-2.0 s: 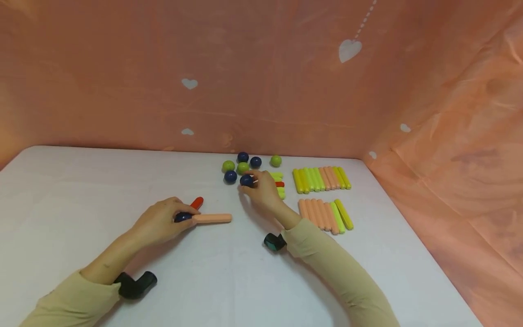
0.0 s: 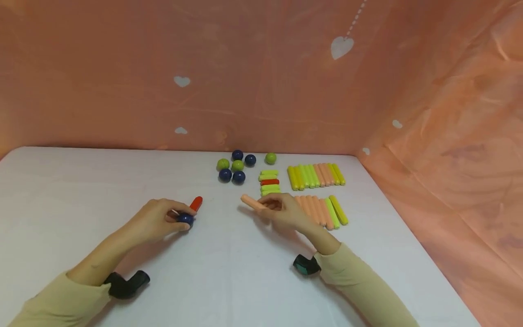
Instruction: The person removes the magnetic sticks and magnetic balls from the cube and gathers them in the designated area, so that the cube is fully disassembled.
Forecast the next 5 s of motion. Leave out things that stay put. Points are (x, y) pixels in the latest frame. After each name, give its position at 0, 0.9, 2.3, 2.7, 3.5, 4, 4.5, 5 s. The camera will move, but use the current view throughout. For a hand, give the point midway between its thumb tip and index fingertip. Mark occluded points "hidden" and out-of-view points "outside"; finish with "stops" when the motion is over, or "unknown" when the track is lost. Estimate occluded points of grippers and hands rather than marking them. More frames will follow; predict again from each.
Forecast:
long peach magnetic stick: (256, 205) (294, 211) (304, 209) stops
short red magnetic stick: (195, 204) (196, 205) (200, 208) (207, 215) (214, 224) (258, 210) (274, 200) (270, 197)
dark blue magnetic ball: (186, 220) (186, 220) (187, 222) (188, 224) (195, 226) stops
left hand: (189, 224) (189, 223) (190, 226) (192, 228) (199, 229) stops
right hand: (254, 208) (295, 213) (255, 205) (221, 209) (217, 225) (258, 211) (274, 201) (272, 196)

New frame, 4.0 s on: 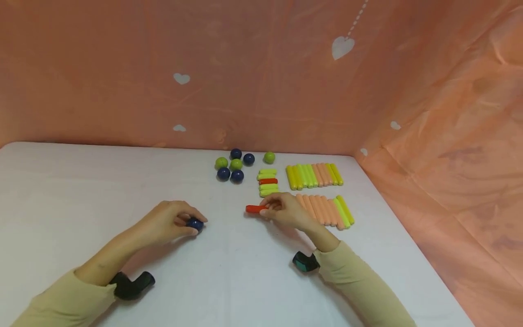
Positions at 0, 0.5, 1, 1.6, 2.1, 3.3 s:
short red magnetic stick: (257, 209) (273, 199) (269, 196) stops
dark blue magnetic ball: (195, 224) (194, 226) (192, 226) (221, 224) (220, 228) hidden
left hand: (199, 229) (199, 229) (196, 229) (224, 228) (210, 222) unknown
right hand: (257, 211) (273, 200) (271, 195) (258, 199) (239, 212) unknown

